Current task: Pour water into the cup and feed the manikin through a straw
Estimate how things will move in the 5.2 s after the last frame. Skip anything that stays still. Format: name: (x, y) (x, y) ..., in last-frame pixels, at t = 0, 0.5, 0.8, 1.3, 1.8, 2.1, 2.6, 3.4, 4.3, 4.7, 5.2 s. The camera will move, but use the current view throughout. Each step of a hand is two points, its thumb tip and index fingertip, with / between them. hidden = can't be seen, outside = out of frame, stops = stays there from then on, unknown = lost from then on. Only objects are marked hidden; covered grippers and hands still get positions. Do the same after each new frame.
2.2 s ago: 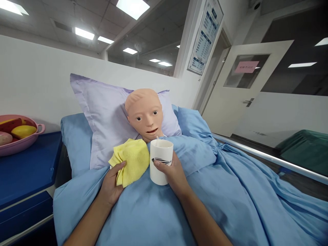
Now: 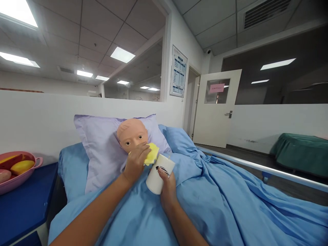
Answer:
yellow cloth: (151, 153) (144, 165) (150, 151) (144, 164) (146, 155) (143, 163) (123, 137) (144, 164) (143, 158) (138, 163) (153, 154)
left hand: (149, 158)/(152, 153) (145, 170)/(151, 167) (147, 159)/(151, 155) (142, 168)/(147, 167) (147, 162)/(151, 160) (144, 172)/(151, 169) (129, 144)/(124, 136) (143, 168)/(147, 161) (141, 168)/(150, 161) (137, 166)/(138, 160) (144, 157)/(149, 149)

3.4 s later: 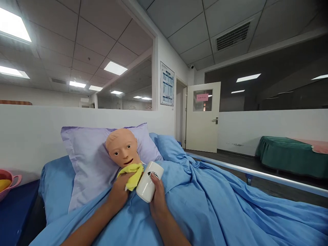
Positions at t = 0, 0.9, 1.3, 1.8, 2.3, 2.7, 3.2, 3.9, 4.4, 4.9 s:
yellow cloth: (133, 174) (132, 168) (127, 173) (141, 163) (137, 174) (120, 156) (136, 173) (130, 168) (129, 160) (125, 182)
left hand: (132, 179)/(136, 171) (130, 178)/(138, 171) (125, 176)/(126, 170) (132, 167)/(137, 158) (131, 177)/(136, 169) (120, 162)/(118, 153) (130, 181)/(137, 171) (132, 178)/(139, 172) (125, 166)/(133, 158) (123, 185)/(127, 177)
right hand: (152, 173)/(149, 171) (150, 174)/(148, 171) (150, 174)/(148, 172) (150, 173)/(148, 171) (150, 174)/(149, 168) (150, 173)/(148, 172) (149, 174)/(148, 169) (149, 174)/(147, 169) (149, 174)/(147, 172) (144, 178)/(146, 174)

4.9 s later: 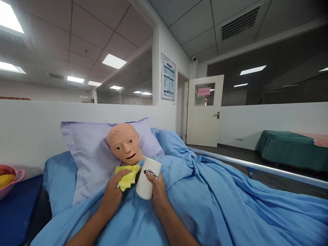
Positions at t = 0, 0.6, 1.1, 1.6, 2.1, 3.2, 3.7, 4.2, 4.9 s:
yellow cloth: (127, 176) (116, 182) stops
white cup with straw: (149, 178) (138, 189) (138, 188) (141, 183) (140, 184) (138, 185) stops
left hand: (126, 179)/(129, 171) (114, 181)/(117, 174) stops
right hand: (146, 172)/(148, 168) (132, 188)/(135, 177) (133, 184)/(134, 176) (140, 174)/(137, 174) (137, 177)/(136, 174) (134, 181)/(134, 172) stops

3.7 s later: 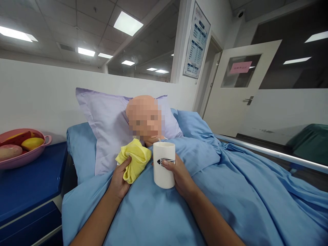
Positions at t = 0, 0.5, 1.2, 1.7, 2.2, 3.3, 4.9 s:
yellow cloth: (134, 159) (134, 159) (134, 160) (134, 160) (135, 157) (158, 128) hidden
white cup with straw: (164, 165) (164, 165) (164, 165) (164, 165) (163, 164) (178, 160) (176, 161)
left hand: (133, 157)/(134, 150) (132, 157)/(134, 150) (132, 157)/(134, 150) (133, 157)/(134, 150) (134, 156)/(137, 151) (162, 137)/(163, 129) unknown
right hand: (161, 160)/(158, 150) (161, 161)/(158, 151) (161, 160)/(158, 150) (161, 160)/(158, 150) (161, 160)/(158, 151) (180, 151)/(178, 146) (177, 152)/(174, 148)

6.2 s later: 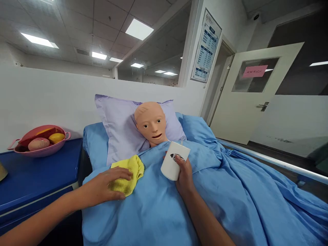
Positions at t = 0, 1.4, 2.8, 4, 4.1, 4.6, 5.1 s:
yellow cloth: (129, 173) (131, 167) (162, 139) (137, 161) stops
white cup with straw: (175, 161) (173, 162) (173, 162) (164, 166) stops
left hand: (124, 195)/(132, 178) (124, 172)/(134, 160) (161, 144)/(169, 137) (136, 158)/(139, 155) stops
right hand: (175, 154)/(173, 150) (172, 155)/(171, 151) (172, 155)/(172, 148) (161, 161)/(161, 154) (161, 160)/(161, 154) (163, 157)/(162, 151) (160, 159)/(161, 151)

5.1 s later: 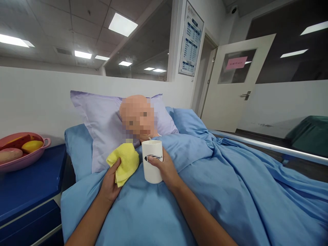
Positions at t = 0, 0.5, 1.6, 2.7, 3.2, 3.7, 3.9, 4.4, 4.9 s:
yellow cloth: (124, 162) (125, 162) (124, 162) (111, 128) (148, 131) (141, 139) (150, 125) (143, 140) (147, 128)
white cup with straw: (153, 161) (152, 162) (151, 162) (160, 157) (165, 155) (162, 156) stops
left hand: (123, 160)/(127, 155) (124, 160)/(128, 155) (123, 161)/(128, 154) (117, 129)/(111, 124) (154, 140)/(160, 134) (145, 142)/(147, 134) (149, 129)/(149, 121) (145, 152)/(149, 146) (153, 140)/(162, 136)
right hand: (147, 156)/(149, 148) (146, 157)/(148, 147) (144, 158)/(147, 147) (155, 152)/(158, 143) (164, 147)/(166, 139) (163, 147)/(163, 141) (162, 148)/(163, 142) (162, 148)/(164, 140) (161, 148)/(163, 140)

